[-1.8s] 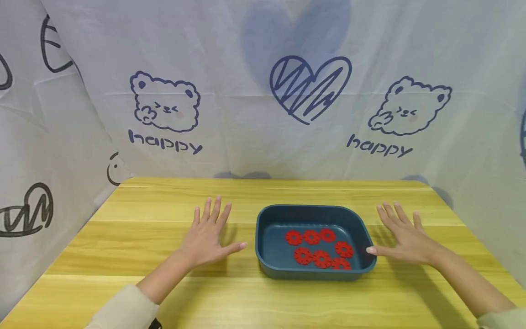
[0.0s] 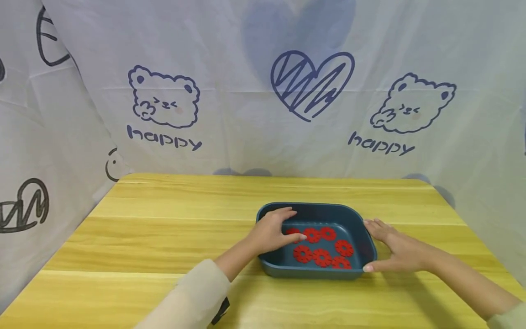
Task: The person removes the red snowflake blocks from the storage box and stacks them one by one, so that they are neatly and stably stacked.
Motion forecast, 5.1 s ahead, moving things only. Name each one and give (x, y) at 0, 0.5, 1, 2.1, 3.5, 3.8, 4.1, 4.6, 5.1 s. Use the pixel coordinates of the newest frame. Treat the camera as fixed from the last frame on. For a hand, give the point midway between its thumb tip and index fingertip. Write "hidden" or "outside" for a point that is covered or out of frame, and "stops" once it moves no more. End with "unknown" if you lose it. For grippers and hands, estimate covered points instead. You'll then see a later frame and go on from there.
red snowflake block: (293, 234) (293, 234) (294, 237) (293, 233) (276, 232) (267, 232) (249, 232) (228, 244) (220, 250)
left hand: (297, 222) (294, 228) (286, 237) (285, 232) (269, 231) (259, 230) (244, 232) (225, 243) (218, 249)

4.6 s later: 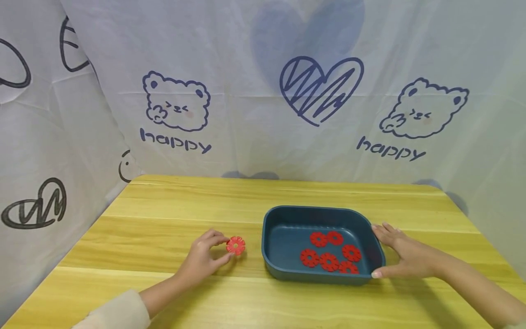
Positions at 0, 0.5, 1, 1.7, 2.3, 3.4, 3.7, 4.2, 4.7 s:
left hand: (232, 244) (225, 251) (226, 250) (233, 236) (259, 221) (316, 231) (317, 241) (304, 255) (302, 256)

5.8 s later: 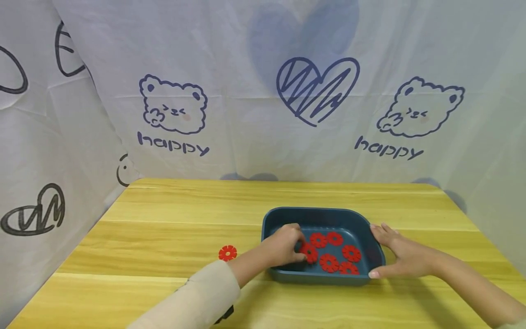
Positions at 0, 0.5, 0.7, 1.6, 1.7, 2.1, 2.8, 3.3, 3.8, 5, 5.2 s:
red snowflake block: (308, 253) (307, 245) (306, 245) (280, 242) (276, 242) (265, 244) (235, 248) (226, 251) stops
left hand: (301, 247) (300, 241) (298, 241) (273, 240) (270, 240) (259, 242) (230, 246) (223, 249) stops

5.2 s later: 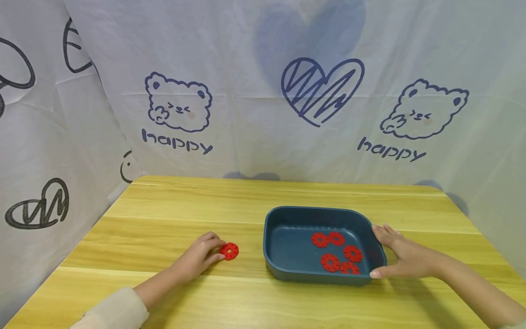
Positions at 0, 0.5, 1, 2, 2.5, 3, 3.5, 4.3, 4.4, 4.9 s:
left hand: (227, 246) (226, 246) (226, 246) (237, 215) (265, 217) (295, 226) (322, 235) (327, 252) (325, 254) (320, 256)

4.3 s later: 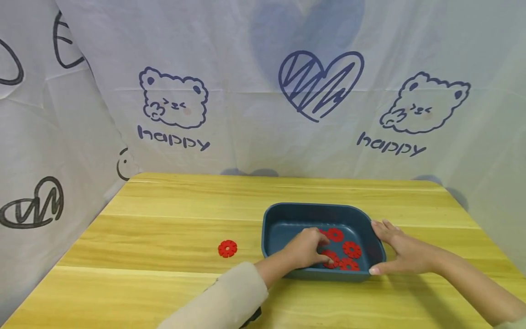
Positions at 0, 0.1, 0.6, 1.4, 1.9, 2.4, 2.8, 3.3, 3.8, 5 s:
red snowflake block: (330, 260) (330, 260) (330, 259) (329, 256) (325, 249) (322, 236) (307, 225) (287, 219) (265, 222) (228, 244)
left hand: (326, 249) (323, 251) (319, 253) (316, 249) (317, 242) (312, 232) (297, 224) (279, 220) (258, 222) (223, 243)

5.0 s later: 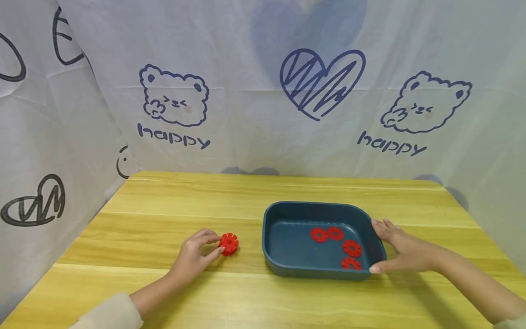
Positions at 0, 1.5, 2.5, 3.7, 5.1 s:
left hand: (224, 241) (222, 245) (222, 243) (257, 209) (316, 213)

